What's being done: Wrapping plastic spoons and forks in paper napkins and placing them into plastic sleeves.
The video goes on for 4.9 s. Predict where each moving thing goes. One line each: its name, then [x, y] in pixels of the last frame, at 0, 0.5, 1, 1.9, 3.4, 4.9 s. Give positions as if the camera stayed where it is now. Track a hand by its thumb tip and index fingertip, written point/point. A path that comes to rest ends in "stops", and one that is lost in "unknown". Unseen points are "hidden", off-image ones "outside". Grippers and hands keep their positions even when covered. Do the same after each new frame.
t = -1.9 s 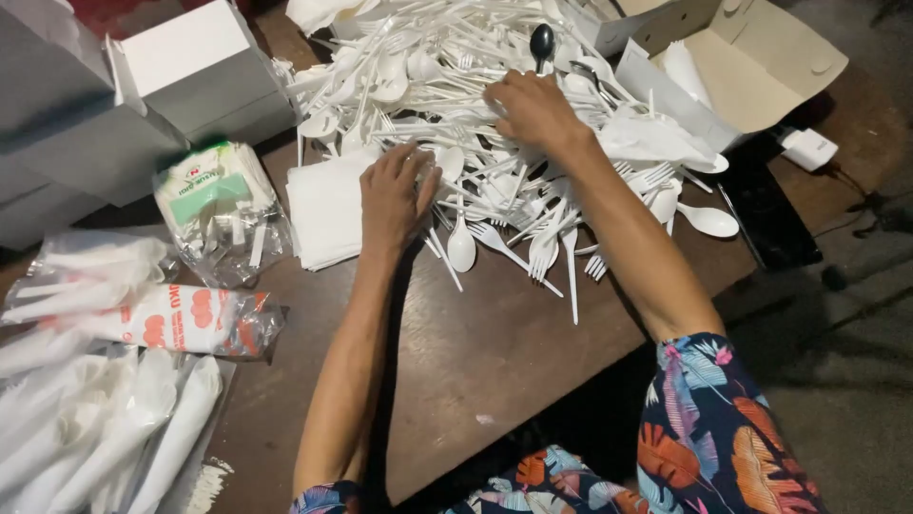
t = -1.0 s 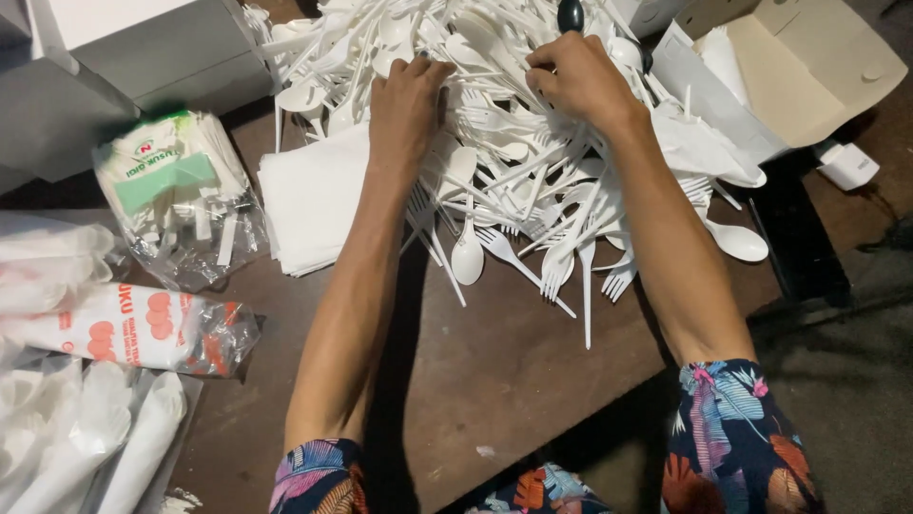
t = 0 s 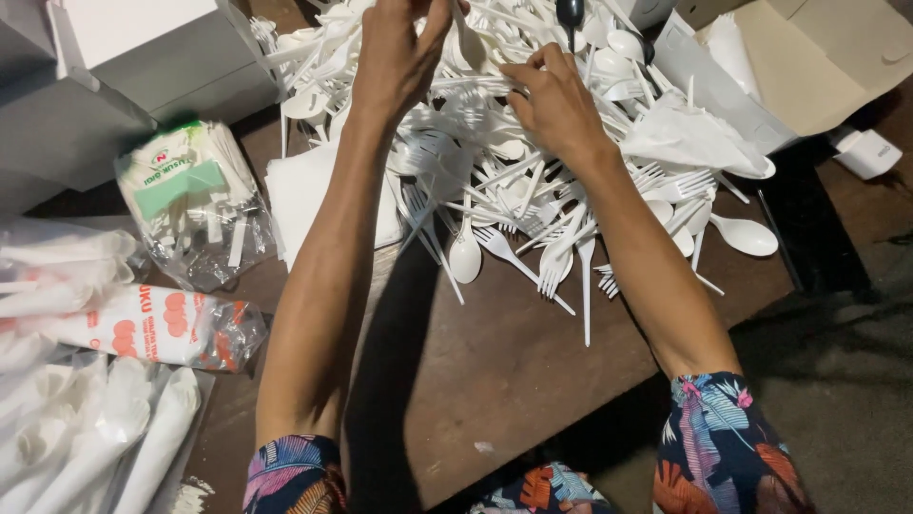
white plastic spoon: [464, 31] [396, 74] [313, 69] [326, 75] [296, 191] [222, 222]
white plastic fork: hidden hidden hidden hidden [311, 170] [219, 198]
white paper napkin: [317, 197] [317, 197] [317, 197] [317, 197] [317, 197] [335, 199]
left hand: outside/[456, 7] [382, 54]/[382, 47] [272, 48]/[272, 50] [282, 51]/[285, 48] [311, 244]/[290, 226] [228, 244]/[251, 236]
right hand: [509, 99]/[506, 68] [530, 94]/[524, 78] [449, 87]/[441, 76] [484, 120]/[485, 99] [309, 198]/[316, 163] [345, 168]/[346, 153]

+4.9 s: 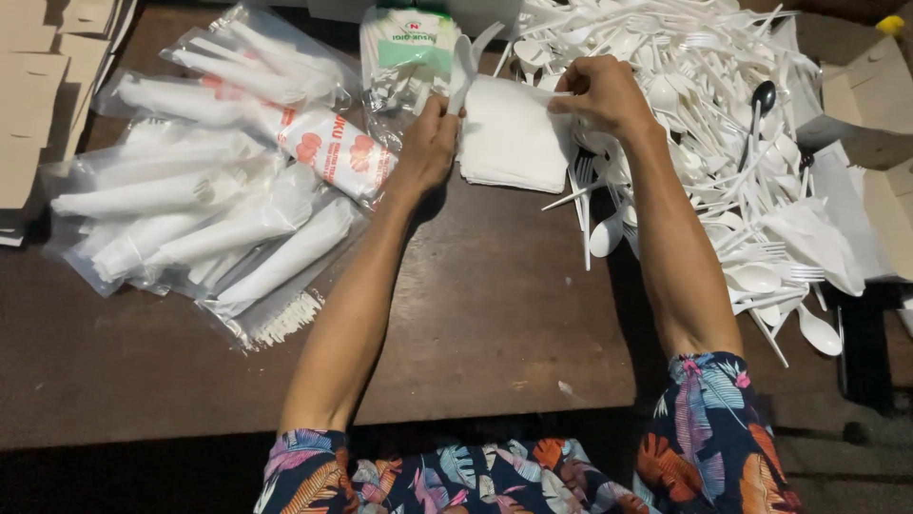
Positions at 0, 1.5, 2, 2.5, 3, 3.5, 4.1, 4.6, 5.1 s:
white plastic spoon: [455, 94] [431, 142] [461, 196] [464, 200] [524, 169] [472, 169] [488, 216] [466, 249] [468, 252]
white plastic fork: [468, 74] [446, 133] [480, 199] [483, 203] [547, 164] [552, 177] [539, 211] [509, 237] [506, 226]
white paper napkin: [516, 131] [486, 244] [470, 253] stops
left hand: [453, 112]/[460, 119] [456, 200]/[421, 167] [451, 248]/[443, 212] [475, 258]/[449, 222] [508, 185]/[521, 185] [492, 186]/[484, 191] [423, 199]/[433, 182] [430, 231]/[431, 210] [429, 228]/[430, 204]
right hand: [550, 110]/[561, 99] [520, 209]/[520, 188] [507, 230]/[510, 186] [499, 237]/[494, 213] [510, 176]/[504, 168] [512, 203]/[511, 181] [515, 228]/[509, 205] [517, 244]/[481, 238] [504, 246]/[481, 218]

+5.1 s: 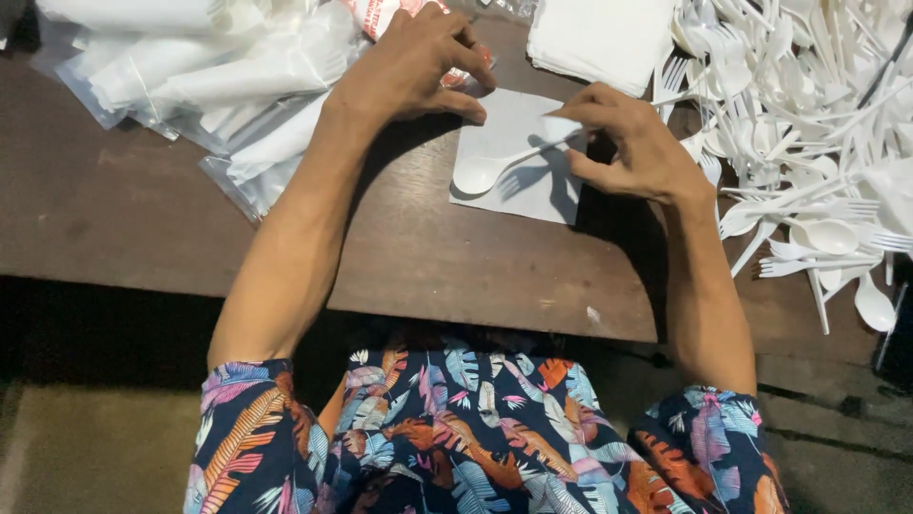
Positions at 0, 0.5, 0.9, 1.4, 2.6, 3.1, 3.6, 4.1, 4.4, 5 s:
white plastic fork: [578, 130] [536, 140] [521, 151] [522, 150] [525, 145] [524, 144] [520, 155] stops
white paper napkin: [518, 156] [518, 156] [518, 156] [518, 156] [519, 156] [516, 159] [521, 172] stops
left hand: [482, 119]/[487, 90] [500, 134]/[487, 124] [472, 168]/[463, 164] [478, 126]/[466, 105] [481, 87]/[472, 76] [518, 98]/[503, 90] [534, 153]/[550, 131] [530, 156]/[509, 141] [527, 162]/[515, 146] [528, 164]/[515, 140]
right hand: [570, 154]/[549, 116] [548, 154]/[524, 129] [537, 163]/[517, 144] [532, 162]/[510, 147] [544, 148]/[530, 133] [548, 151]/[537, 132] [551, 149]/[551, 119] [554, 151]/[551, 139] [568, 138]/[558, 130] [554, 175]/[539, 139]

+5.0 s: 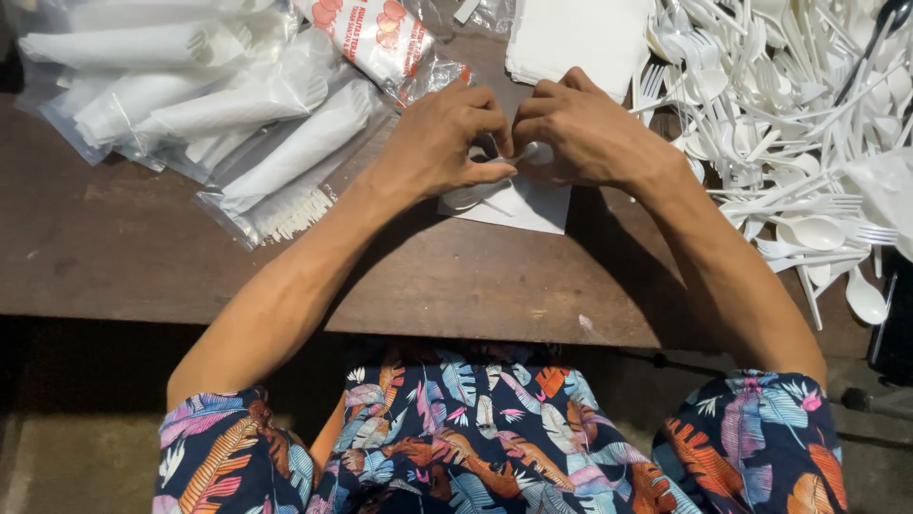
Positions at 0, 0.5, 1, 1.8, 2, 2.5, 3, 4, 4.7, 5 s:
white plastic spoon: [496, 174] [573, 79] hidden hidden hidden [608, 51] [589, 55] [641, 40] [652, 73] [653, 91]
white plastic fork: [502, 171] [575, 71] hidden hidden hidden [610, 51] [590, 57] [642, 42] [654, 75] [654, 95]
white paper napkin: [511, 188] [540, 79] [574, 60] [596, 57] [592, 50] [582, 51] [565, 63] [601, 42] [619, 43] [615, 61]
left hand: [512, 177]/[497, 154] [404, 23]/[550, 81] [577, 99]/[560, 77] [542, 59]/[524, 31] [478, 24]/outside [592, 105]/[576, 95] [589, 90]/[557, 73] [598, 126]/[568, 81] [576, 113]/[566, 93] [574, 128]/[567, 102]
right hand: [540, 187]/[522, 152] [570, 129]/[577, 114] [595, 95]/[595, 102] [610, 99]/[621, 98] [613, 98]/[623, 93] [581, 103]/[594, 99] [570, 110]/[584, 104] [596, 96]/[615, 108] [622, 94]/[632, 83] [643, 82]/[647, 71]

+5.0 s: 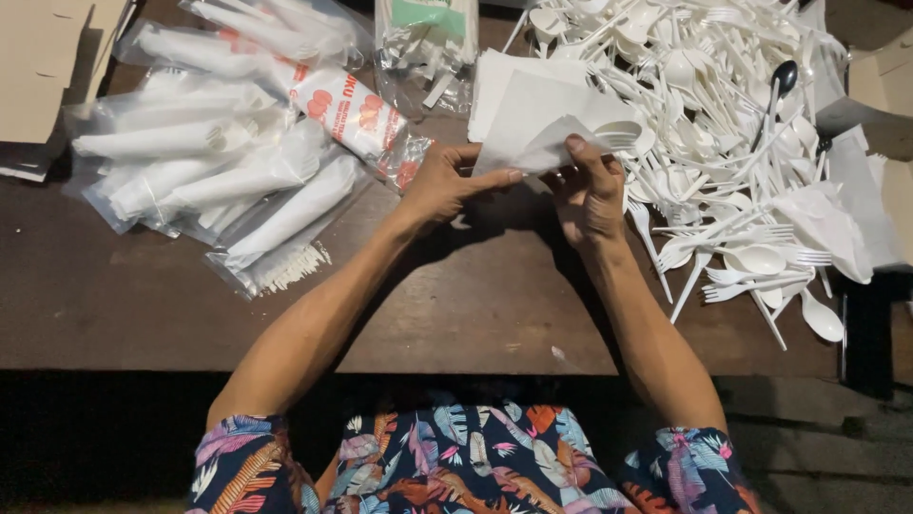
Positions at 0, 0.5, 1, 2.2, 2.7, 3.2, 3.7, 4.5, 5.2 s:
white plastic spoon: [578, 147] [569, 134] [563, 141] [562, 164] [554, 161] [533, 129] [538, 136] [541, 135] [547, 148]
white plastic fork: [579, 150] [571, 135] [565, 142] [563, 165] [556, 163] [534, 130] [539, 137] [542, 136] [548, 148]
white paper napkin: [545, 127] [541, 121] [535, 130] [542, 180] [545, 180] [529, 143] [533, 147] [536, 139] [544, 148]
left hand: [516, 179]/[511, 160] [506, 170]/[500, 154] [514, 176]/[508, 152] [495, 147]/[505, 150] [527, 200]/[523, 180] [516, 172]/[510, 160] [524, 191]/[520, 179] [522, 184]/[511, 157] [535, 188]/[522, 159]
right hand: [570, 141]/[574, 134] [646, 139]/[594, 106] [551, 153]/[554, 138] [551, 180]/[541, 163] [544, 173]/[538, 150] [614, 133]/[549, 116] [554, 154]/[550, 151] [535, 157]/[543, 136] [539, 154]/[546, 141]

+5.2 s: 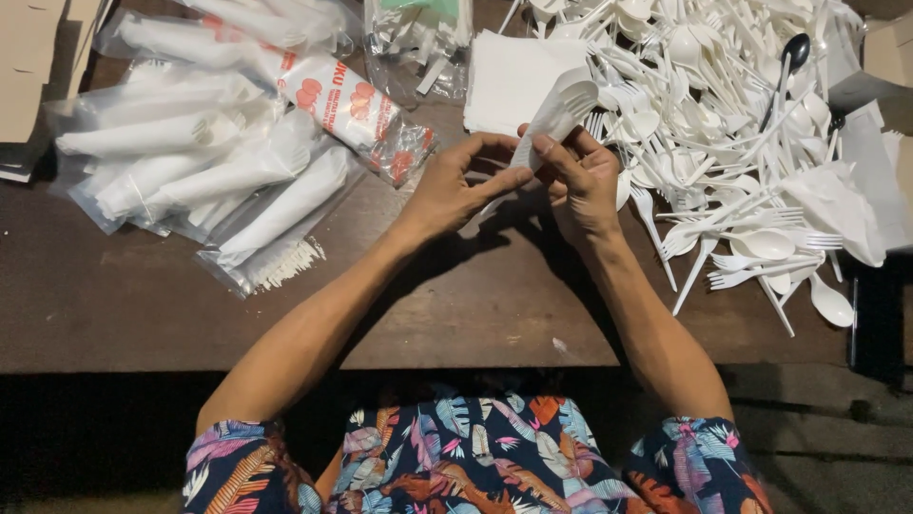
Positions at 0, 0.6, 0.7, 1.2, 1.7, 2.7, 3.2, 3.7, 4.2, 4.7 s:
white paper napkin: [542, 134] [536, 141] [537, 142] [534, 141] [518, 183] [507, 204] [496, 211] stops
red-printed pack of plastic sleeves: [338, 100] [338, 100] [338, 100] [338, 100] [338, 100] [338, 100] [323, 96] [301, 87] [283, 78] [298, 66]
left hand: [533, 176]/[520, 146] [523, 184]/[518, 162] [522, 185]/[518, 164] [518, 184]/[513, 154] [495, 208]/[492, 179] [484, 212]/[483, 191] [352, 138]/[374, 109] [352, 140]/[361, 93] [325, 89]/[325, 76] [326, 89]/[329, 74]
right hand: [537, 140]/[544, 127] [533, 146]/[541, 126] [535, 146]/[543, 124] [532, 142]/[540, 122] [541, 179]/[551, 166] [543, 171]/[549, 163] [466, 171]/[455, 151] [395, 82]/[382, 75] [381, 82]/[369, 77] [377, 100]/[367, 73]

